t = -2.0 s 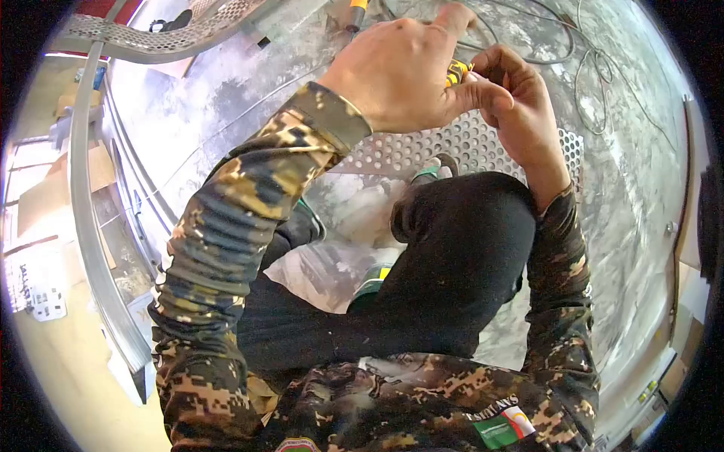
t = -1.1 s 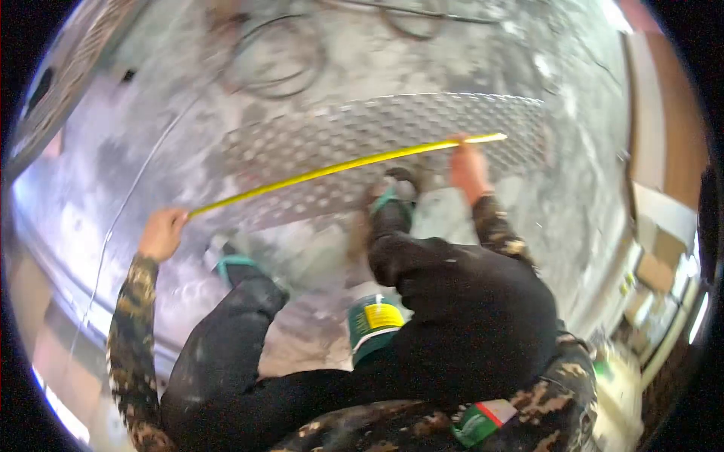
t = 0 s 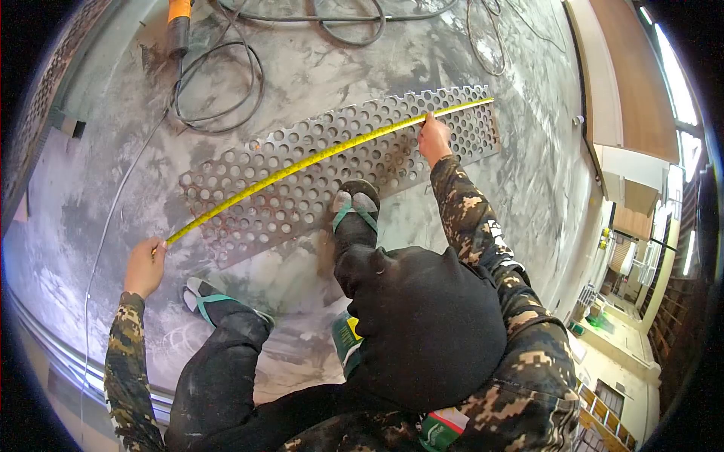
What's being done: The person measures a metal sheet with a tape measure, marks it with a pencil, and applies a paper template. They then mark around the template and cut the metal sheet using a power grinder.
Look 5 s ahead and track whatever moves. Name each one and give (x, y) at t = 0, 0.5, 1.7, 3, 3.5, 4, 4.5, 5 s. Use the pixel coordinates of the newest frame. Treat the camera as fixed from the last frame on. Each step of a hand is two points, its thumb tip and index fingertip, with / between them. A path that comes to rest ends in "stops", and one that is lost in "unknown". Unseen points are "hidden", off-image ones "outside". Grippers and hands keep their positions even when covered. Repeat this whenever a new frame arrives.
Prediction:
yellow tape measure: (317, 158) (294, 170) (258, 161) (245, 169) (207, 189) (199, 193) stops
left hand: (161, 245)/(159, 250) (165, 247)/(163, 253) (165, 212)/(156, 223) stops
right hand: (429, 111)/(423, 120) (418, 121)/(418, 125) (403, 122)/(401, 131) (256, 146)/(259, 148) (207, 173)/(208, 169) (205, 179)/(209, 176) stops

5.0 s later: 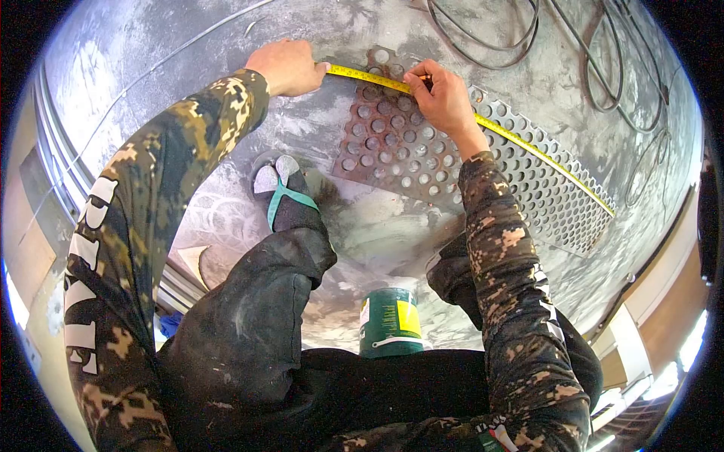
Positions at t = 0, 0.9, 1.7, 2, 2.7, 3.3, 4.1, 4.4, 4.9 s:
yellow tape measure: (387, 82) (386, 83) (387, 82) (386, 83) (396, 140) (501, 219) (476, 261) (472, 271) (515, 287)
short yellow pencil: (424, 78) (423, 78) (423, 77) (422, 78) (458, 152) hidden hidden hidden hidden
left hand: (323, 65)/(297, 64) (323, 66)/(296, 65) (323, 65)/(299, 63) (323, 65)/(296, 65) (304, 121)/(293, 117) (280, 270)/(300, 198) (344, 302)/(370, 260) (366, 314)/(367, 282) (422, 320)/(405, 300)
right hand: (408, 76)/(413, 76) (407, 77)/(414, 77) (409, 75)/(413, 74) (408, 76)/(412, 76) (447, 154)/(455, 146) (565, 247)/(563, 242) (550, 254)/(555, 238) (540, 266)/(543, 256) (567, 275)/(566, 271)

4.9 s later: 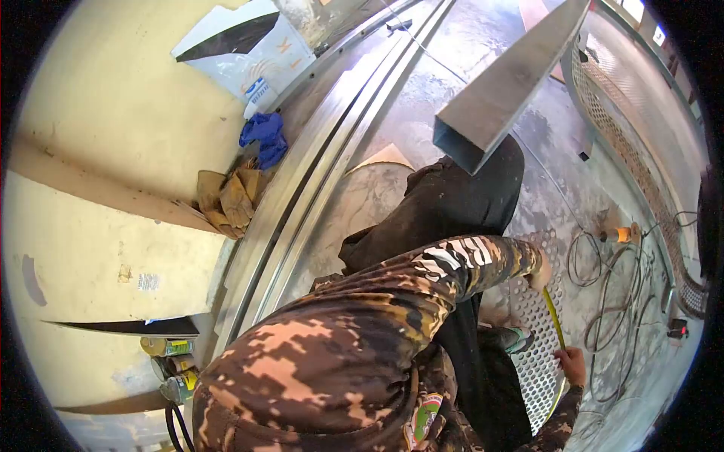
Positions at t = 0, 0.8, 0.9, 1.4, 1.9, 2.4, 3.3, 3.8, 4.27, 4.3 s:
yellow tape measure: (554, 316) (562, 279) hidden hidden hidden hidden hidden hidden hidden hidden
white triangular paper template: (388, 155) (388, 155) (388, 155) (388, 155) (388, 155) (409, 159) (613, 195) (628, 233) (547, 245) (545, 244)
left hand: (533, 285)/(527, 277) (555, 261)/(559, 240) (562, 253)/(564, 237) (418, 120)/(409, 109) (382, 200)/(369, 182) (390, 183)/(385, 178) (588, 204)/(585, 209) (611, 249)/(606, 250) (539, 237)/(565, 231) (538, 236)/(564, 232)
right hand: (559, 352)/(555, 357) (574, 289)/(583, 275) (603, 284)/(616, 272) (614, 319)/(624, 310) (577, 340)/(585, 332) (571, 348)/(577, 350) (596, 242)/(592, 238) (616, 253)/(609, 248) (530, 255)/(525, 258) (528, 254)/(524, 257)

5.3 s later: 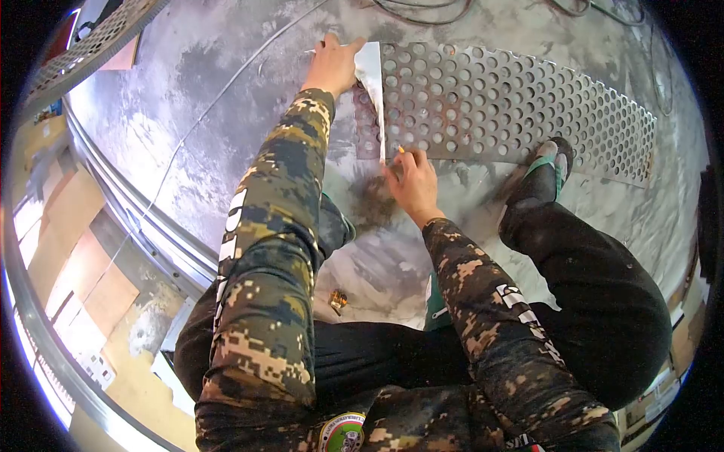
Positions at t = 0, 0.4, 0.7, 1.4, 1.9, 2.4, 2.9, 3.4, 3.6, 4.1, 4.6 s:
white triangular paper template: (371, 68) (372, 70) (370, 70) (358, 72) (357, 74) (356, 77) (358, 78) (359, 76) stops
left hand: (347, 68)/(363, 37) (348, 65)/(363, 39) (355, 71)/(363, 40) (368, 84)/(361, 42) (370, 84)/(364, 42) (368, 95)/(362, 45) stops

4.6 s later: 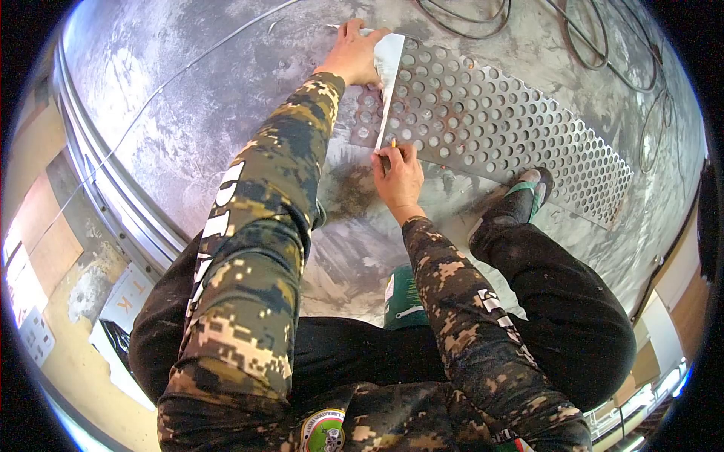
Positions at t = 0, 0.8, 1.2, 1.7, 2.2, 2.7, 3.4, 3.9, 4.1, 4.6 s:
left hand: (375, 80)/(388, 31) (378, 69)/(387, 29) (378, 65)/(386, 28) (378, 72)/(385, 27) (377, 77)/(384, 25) (378, 78)/(386, 26) (378, 79)/(385, 26) (379, 75)/(384, 26) (381, 72)/(384, 25) (378, 81)/(394, 40)

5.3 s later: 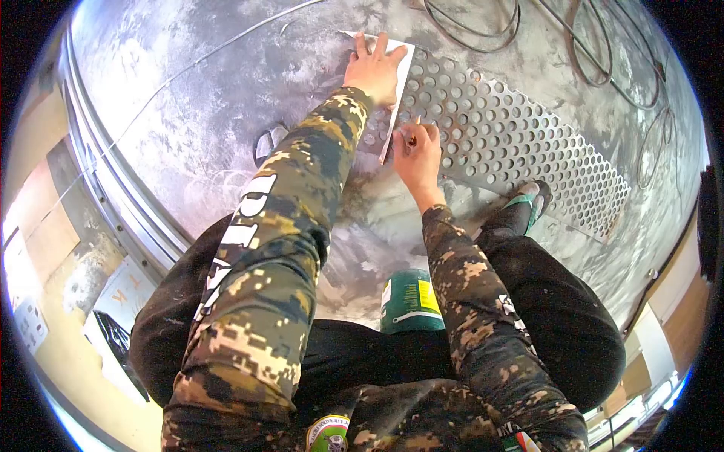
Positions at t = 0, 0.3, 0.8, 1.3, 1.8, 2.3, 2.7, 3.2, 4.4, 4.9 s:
short yellow pencil: (416, 122) (401, 144) (402, 143) (401, 146) (400, 149) (399, 148) (398, 149) (423, 110) (398, 128) hidden
right hand: (395, 136)/(405, 132) (380, 158)/(391, 154) (380, 158)/(390, 153) unknown

